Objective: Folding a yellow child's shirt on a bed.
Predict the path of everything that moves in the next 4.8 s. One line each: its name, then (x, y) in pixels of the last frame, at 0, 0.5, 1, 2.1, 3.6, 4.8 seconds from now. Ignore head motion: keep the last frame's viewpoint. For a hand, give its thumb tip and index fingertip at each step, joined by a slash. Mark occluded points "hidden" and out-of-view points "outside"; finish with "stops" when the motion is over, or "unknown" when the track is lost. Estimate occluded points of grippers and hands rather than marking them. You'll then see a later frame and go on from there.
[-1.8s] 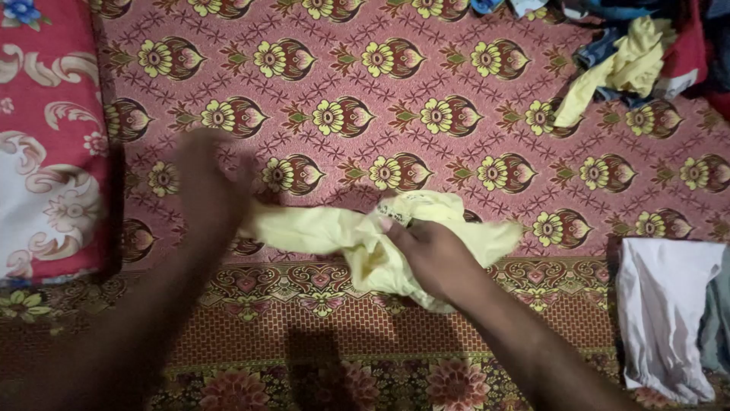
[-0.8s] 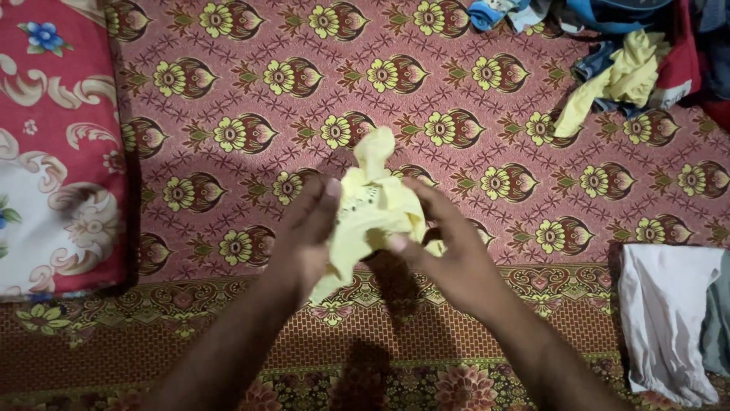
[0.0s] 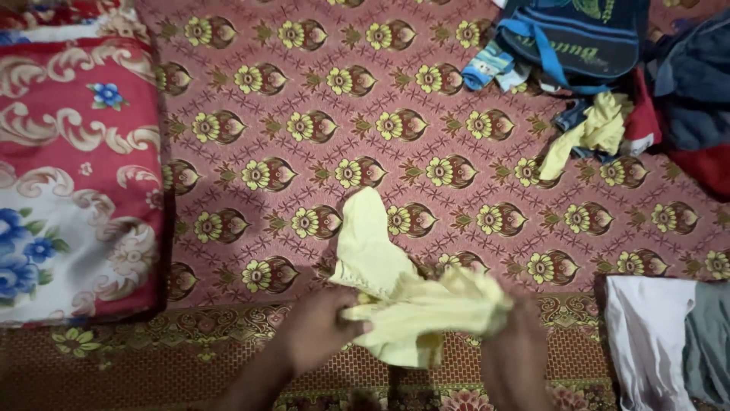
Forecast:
pale yellow child's shirt: (401, 299) (364, 321) (367, 322) (433, 350) (407, 355) outside
left hand: (369, 330)/(364, 321) (398, 391)/(414, 369) (354, 407)/(365, 386) (342, 332)/(338, 304) (294, 337)/(264, 308) (383, 409)/(343, 283)
right hand: (514, 293)/(490, 277) (439, 352)/(421, 284) (432, 314)/(416, 304) (553, 315)/(541, 263) (546, 299)/(521, 241) (487, 349)/(484, 323)

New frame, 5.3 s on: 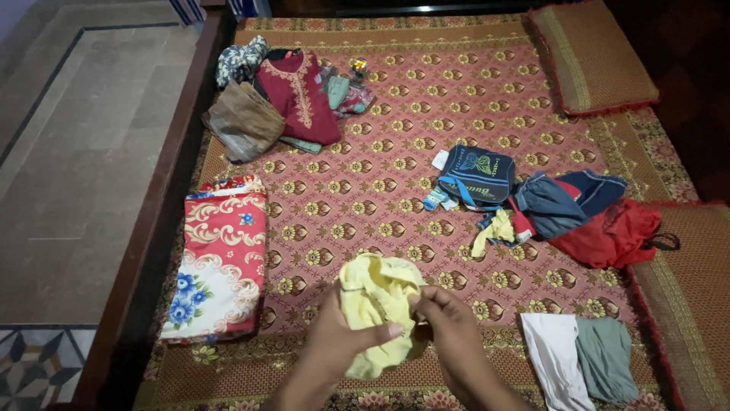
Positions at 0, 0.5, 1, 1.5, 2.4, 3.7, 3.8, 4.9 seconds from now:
pale yellow child's shirt: (380, 306) (383, 321) (389, 316) (392, 320) (372, 309) (371, 294) (369, 293) (227, 258)
left hand: (397, 321)/(370, 277) (370, 300)/(356, 283) (418, 345)/(403, 304) (386, 314)/(381, 305) (386, 316)/(376, 294) (378, 281)/(368, 268) (374, 277)/(366, 263) (245, 248)/(239, 241)
right hand: (413, 299)/(408, 304) (423, 300)/(416, 300) (417, 310)/(420, 293) (431, 305)/(428, 297) (410, 314)/(405, 314) (393, 285)/(395, 277) (389, 278)/(391, 271) (263, 244)/(265, 234)

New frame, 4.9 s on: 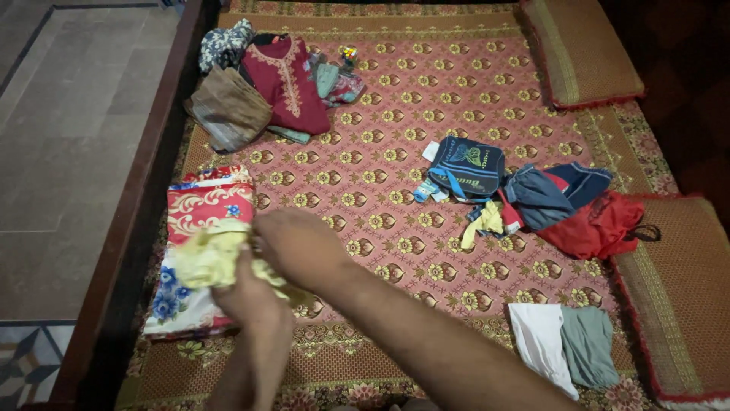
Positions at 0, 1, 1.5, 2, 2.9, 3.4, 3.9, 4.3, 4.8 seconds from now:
pale yellow child's shirt: (222, 260) (375, 285) (377, 291) (381, 298) (379, 295) (380, 289) (380, 297) stops
left hand: (241, 250)/(235, 242) (373, 271)/(373, 263) (370, 278)/(375, 268) (389, 286)/(380, 267) (388, 289)/(373, 272) (385, 289)/(376, 275) (383, 291)/(376, 280) (380, 295)/(371, 283) (379, 298)/(367, 284)
right hand: (261, 245)/(262, 234) (391, 277)/(392, 267) (395, 281)/(392, 279) (406, 288)/(401, 285) (406, 292)/(402, 287) (396, 297)/(400, 287) (399, 295)/(403, 290) (394, 301)/(397, 297) (396, 303)/(400, 296)

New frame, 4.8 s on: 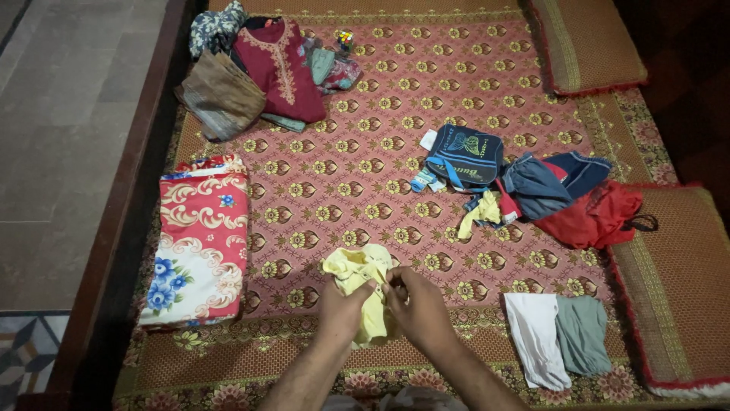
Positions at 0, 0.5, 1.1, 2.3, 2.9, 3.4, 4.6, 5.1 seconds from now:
left hand: (369, 284)/(357, 269) (380, 279)/(364, 264) (374, 283)/(363, 263) (374, 287)/(370, 279) (376, 289)/(363, 270) (381, 286)/(371, 267) (384, 293)/(374, 275) (388, 289)/(377, 271)
right hand: (386, 289)/(391, 282) (387, 296)/(389, 287) (390, 284)/(389, 278) (387, 298)/(388, 286) (391, 287)/(390, 277) (398, 289)/(393, 284) (396, 301)/(398, 289) (396, 298)/(402, 290)

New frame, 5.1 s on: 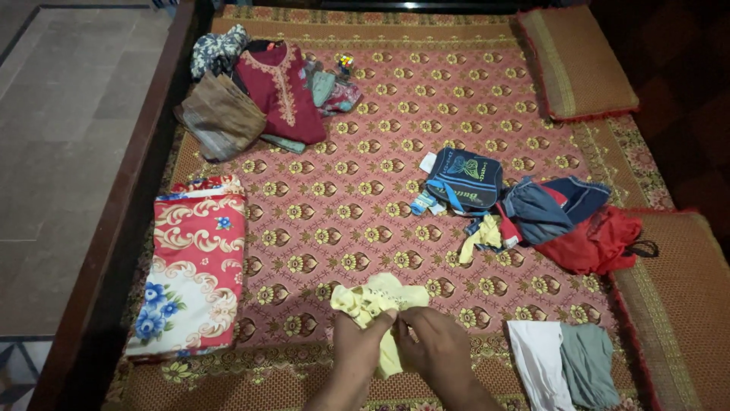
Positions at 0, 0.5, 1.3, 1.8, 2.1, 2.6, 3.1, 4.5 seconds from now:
left hand: (390, 313)/(379, 293) (390, 315)/(375, 298) (386, 316)/(370, 294) (385, 316)/(366, 295) (384, 317)/(370, 295) (390, 312)/(378, 288) (395, 311)/(376, 289) (386, 328)/(376, 298)

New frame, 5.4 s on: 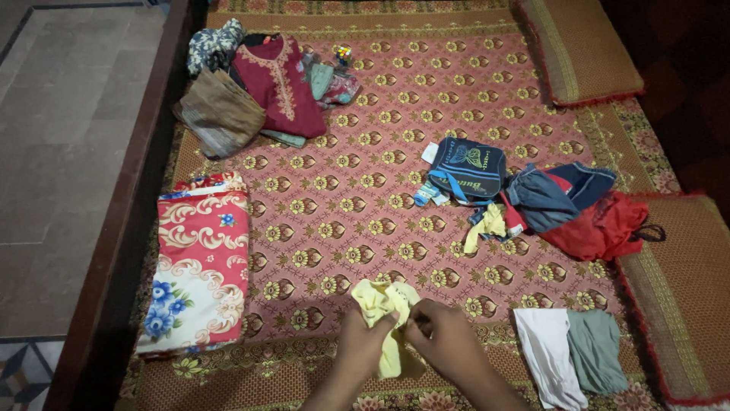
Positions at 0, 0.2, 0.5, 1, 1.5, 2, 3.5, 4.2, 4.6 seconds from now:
right hand: (409, 327)/(414, 324) (409, 316)/(415, 305) (404, 318)/(403, 307) (409, 315)/(409, 316) (406, 312)/(406, 314) (403, 312)/(401, 315) (402, 316)/(405, 307) (402, 321)/(407, 314) (399, 324)/(401, 311)

